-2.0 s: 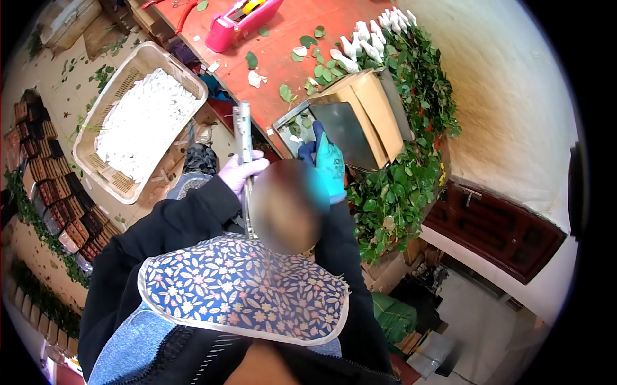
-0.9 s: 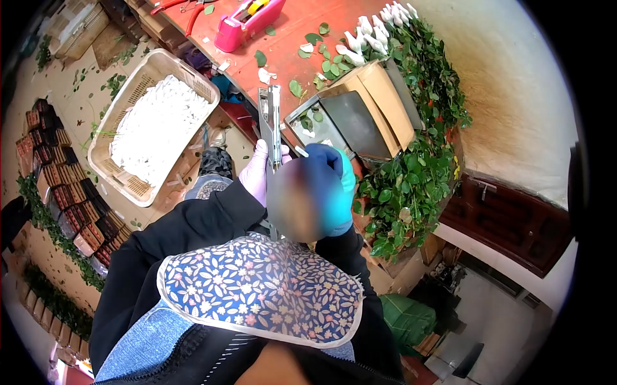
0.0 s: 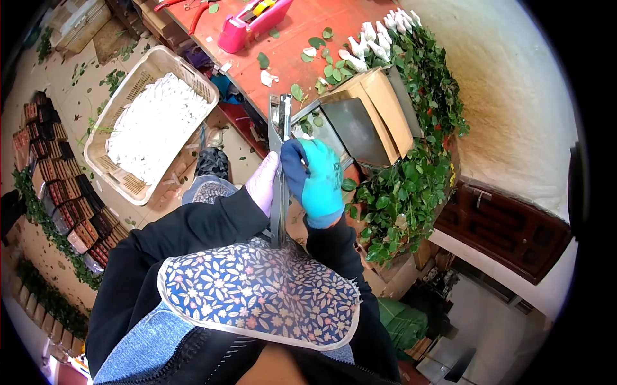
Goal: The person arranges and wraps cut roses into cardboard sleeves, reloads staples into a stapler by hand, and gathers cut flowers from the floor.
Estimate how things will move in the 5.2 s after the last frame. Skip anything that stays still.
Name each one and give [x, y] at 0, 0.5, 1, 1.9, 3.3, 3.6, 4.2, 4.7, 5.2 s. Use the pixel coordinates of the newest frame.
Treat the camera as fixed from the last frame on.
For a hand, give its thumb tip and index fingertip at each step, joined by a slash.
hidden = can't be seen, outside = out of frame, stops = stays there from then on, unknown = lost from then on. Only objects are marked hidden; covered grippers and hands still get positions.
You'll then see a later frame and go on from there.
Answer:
long metal stapler: [280, 166] [261, 180] [260, 179] [224, 201] [220, 204] [213, 208] [197, 213] [194, 206] [193, 205]
small white staple box: [328, 156] [326, 156] [340, 156] [223, 185] stops
left hand: [269, 150]/[295, 153] [245, 155]/[264, 167] [245, 154]/[264, 166] [209, 175]/[228, 187] [215, 194]/[223, 203] [208, 199]/[215, 208] [192, 203]/[200, 212] stops
right hand: [290, 156]/[294, 143] [332, 169]/[339, 159] [339, 168]/[346, 150] [275, 213]/[276, 202] [228, 227]/[230, 215] [217, 230]/[220, 218] [199, 234]/[200, 225] [200, 230]/[200, 221] [200, 225]/[200, 221]

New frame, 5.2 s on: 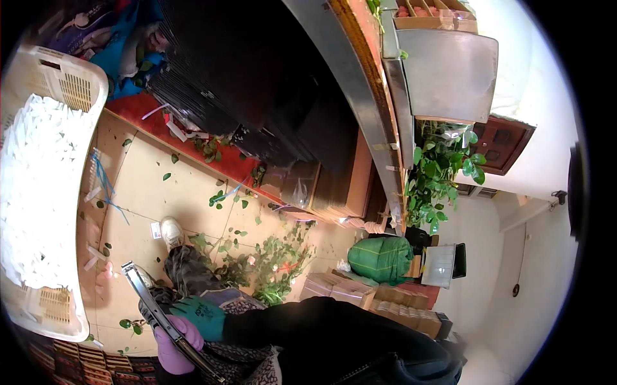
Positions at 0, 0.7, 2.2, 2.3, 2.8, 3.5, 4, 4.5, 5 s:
long metal stapler: [167, 325] [208, 359] [294, 316] [285, 314] [265, 307] [291, 307] [398, 339] [446, 382] outside
leafy rose stem: hidden hidden hidden hidden hidden [256, 304] [388, 305] [446, 360] [426, 380]
left hand: [153, 326]/[181, 328] [194, 362]/[224, 362] [293, 312]/[295, 324] [285, 309]/[287, 321] [266, 302]/[267, 319] [297, 305]/[293, 321] [402, 346]/[390, 341] [458, 374]/[448, 349] outside
right hand: [181, 323]/[175, 313] [196, 320]/[186, 307] [229, 293]/[225, 290] [230, 288]/[227, 285] [211, 286]/[211, 283] [263, 298]/[258, 295] [399, 309]/[401, 302] [438, 362]/[445, 356] [409, 380]/[412, 374]

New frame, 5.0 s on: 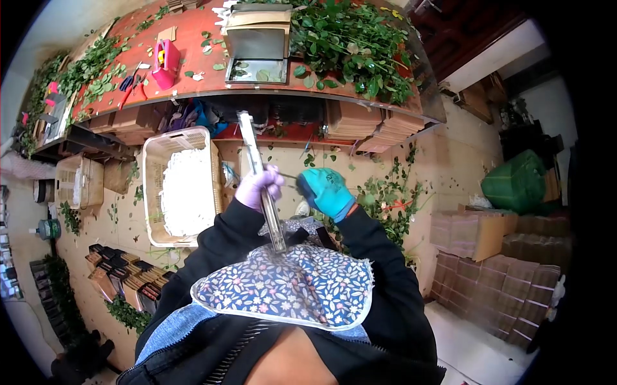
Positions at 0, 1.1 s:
long metal stapler: [261, 181] [211, 134]
leafy rose stem: [301, 180] [305, 112]
left hand: [266, 170]/[269, 167] [206, 119]/[218, 117]
right hand: [303, 188]/[305, 182] [293, 85]/[290, 90]

